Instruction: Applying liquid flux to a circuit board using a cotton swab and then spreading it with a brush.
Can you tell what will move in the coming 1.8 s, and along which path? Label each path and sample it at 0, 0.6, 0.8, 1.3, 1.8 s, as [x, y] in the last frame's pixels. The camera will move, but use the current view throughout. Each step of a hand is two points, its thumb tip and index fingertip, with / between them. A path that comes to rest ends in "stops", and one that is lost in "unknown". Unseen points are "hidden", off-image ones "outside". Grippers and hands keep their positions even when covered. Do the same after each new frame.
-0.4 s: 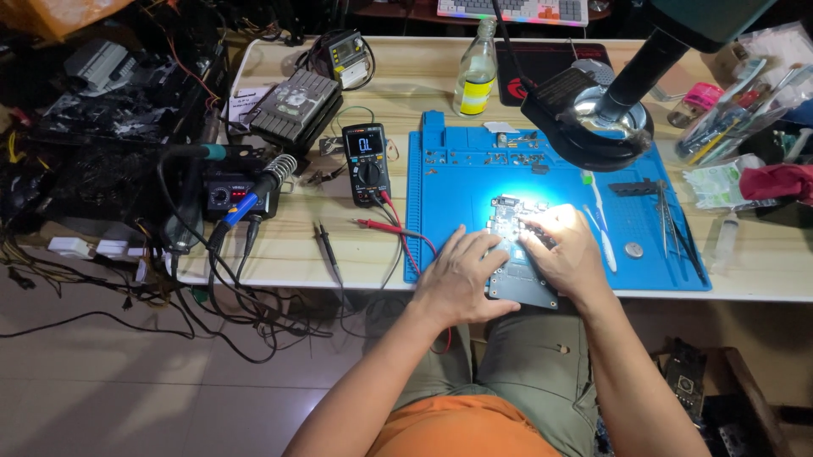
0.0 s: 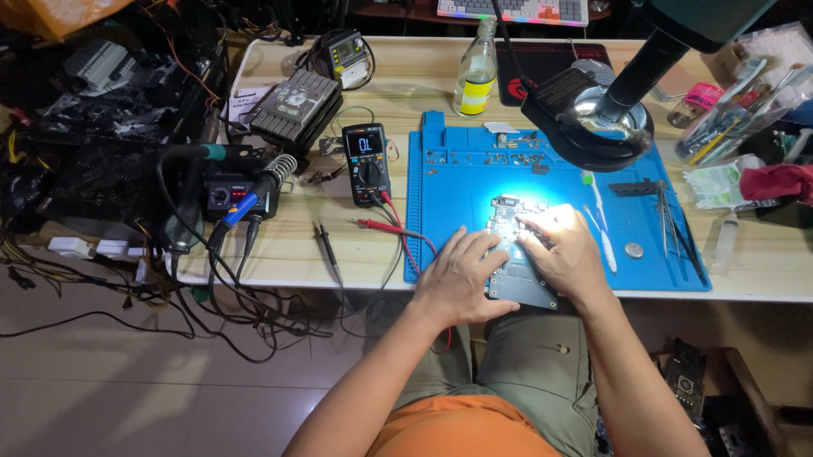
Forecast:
small cotton swab: [522, 226] [531, 224] [531, 223] [538, 219] [538, 222]
right hand: [519, 233]/[520, 221] [527, 229]/[530, 216] [528, 229]/[532, 217] [538, 225]/[541, 216] [536, 228]/[538, 222]

